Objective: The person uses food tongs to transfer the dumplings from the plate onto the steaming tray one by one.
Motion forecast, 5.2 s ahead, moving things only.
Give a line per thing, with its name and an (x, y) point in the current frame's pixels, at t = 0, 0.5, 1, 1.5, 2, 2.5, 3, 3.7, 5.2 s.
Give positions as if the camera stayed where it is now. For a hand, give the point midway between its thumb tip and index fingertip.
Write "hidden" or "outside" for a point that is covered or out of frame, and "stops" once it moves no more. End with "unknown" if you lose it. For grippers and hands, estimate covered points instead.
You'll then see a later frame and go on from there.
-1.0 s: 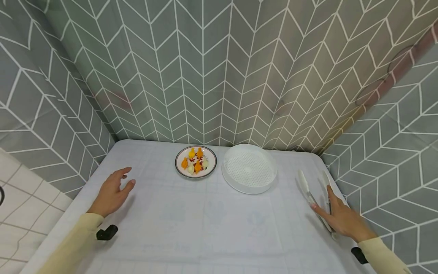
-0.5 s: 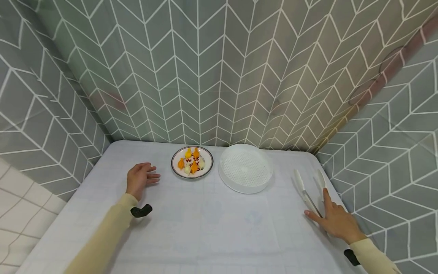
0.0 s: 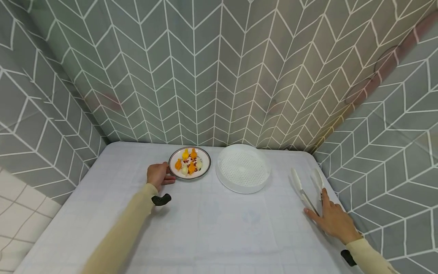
white-tipped metal food tongs: (313, 202) (313, 202) (313, 199) (312, 195) (301, 173) (275, 156) (241, 164) (215, 171) (211, 174)
right hand: (317, 201) (318, 204) (318, 204) (319, 196) (304, 174) (277, 156) (242, 167) (217, 180) (211, 183)

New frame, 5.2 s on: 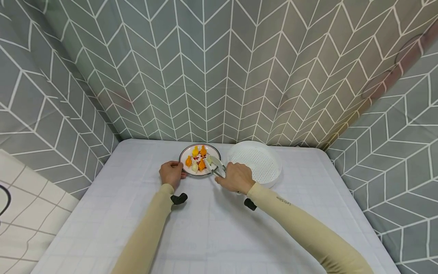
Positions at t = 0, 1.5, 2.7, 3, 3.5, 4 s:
white-tipped metal food tongs: (221, 171) (223, 167) (221, 168) (221, 167) (226, 164) (246, 158)
pale white dumpling: (211, 164) (209, 160) (209, 158) (209, 159) (212, 156) (231, 147)
right hand: (221, 180) (224, 178) (222, 177) (222, 176) (227, 173) (249, 167)

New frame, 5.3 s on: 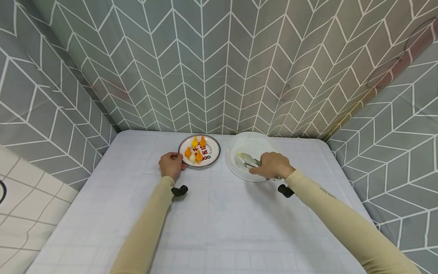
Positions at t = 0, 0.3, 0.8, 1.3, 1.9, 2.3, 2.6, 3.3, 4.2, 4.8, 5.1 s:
white-tipped metal food tongs: (254, 164) (254, 164) (255, 160) (234, 160) (217, 169) (217, 170) (216, 169) (216, 165) (216, 165) (221, 160) (229, 152)
orange dumpling: (198, 157) (198, 157) (198, 157) (198, 157) (198, 157) (198, 157) (198, 157) (201, 154) (205, 154) (208, 149) (216, 141)
right hand: (256, 174) (256, 174) (256, 170) (236, 167) (219, 179) (218, 179) (218, 178) (217, 175) (217, 174) (222, 169) (230, 161)

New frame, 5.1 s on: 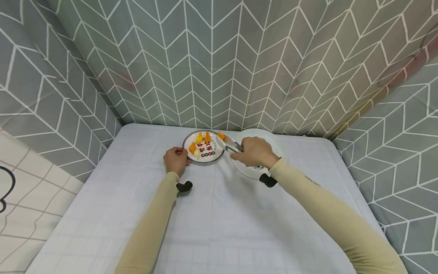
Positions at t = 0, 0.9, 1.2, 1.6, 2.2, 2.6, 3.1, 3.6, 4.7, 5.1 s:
white-tipped metal food tongs: (235, 148) (265, 145) (267, 151) (267, 155) (267, 156) (267, 157) (267, 153) (256, 143) (218, 161) (213, 163)
orange dumpling: (222, 136) (252, 134) (254, 141) (254, 146) (254, 148) (252, 149) (251, 153) stops
right hand: (236, 157) (267, 155) (269, 160) (269, 163) (269, 165) (269, 166) (271, 163) (258, 153) (219, 169) (214, 172)

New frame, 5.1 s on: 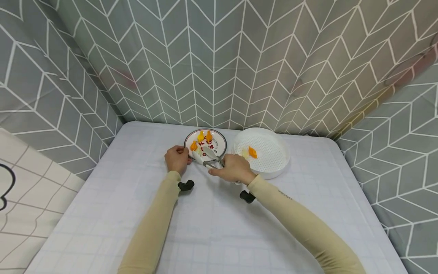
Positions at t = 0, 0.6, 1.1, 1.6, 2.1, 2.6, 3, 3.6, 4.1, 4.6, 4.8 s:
white-tipped metal food tongs: (215, 163) (215, 164) (217, 163) (221, 163) (224, 163) (243, 153) (270, 144) (277, 153) stops
pale white dumpling: (198, 151) (200, 151) (203, 150) (206, 151) (208, 151) (225, 139) (252, 129) (262, 142) (261, 145) stops
right hand: (216, 172) (214, 173) (217, 172) (221, 173) (224, 172) (244, 159) (272, 152) (280, 161) stops

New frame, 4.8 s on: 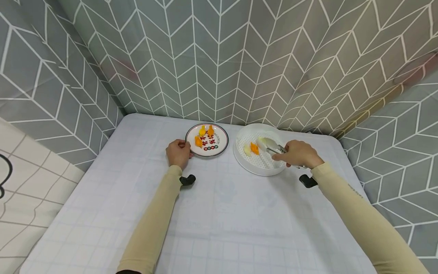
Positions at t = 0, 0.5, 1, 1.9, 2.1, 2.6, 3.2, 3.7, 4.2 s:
white-tipped metal food tongs: (277, 151) (274, 143) (242, 143) (215, 153) (215, 153) (214, 154) (224, 153) (239, 150) (269, 159)
orange dumpling: (198, 142) (198, 142) (198, 142) (198, 142) (198, 142) (200, 141) (209, 140) (222, 137) (249, 146)
right hand: (280, 159) (276, 150) (243, 148) (215, 160) (215, 160) (214, 160) (223, 160) (239, 158) (270, 167)

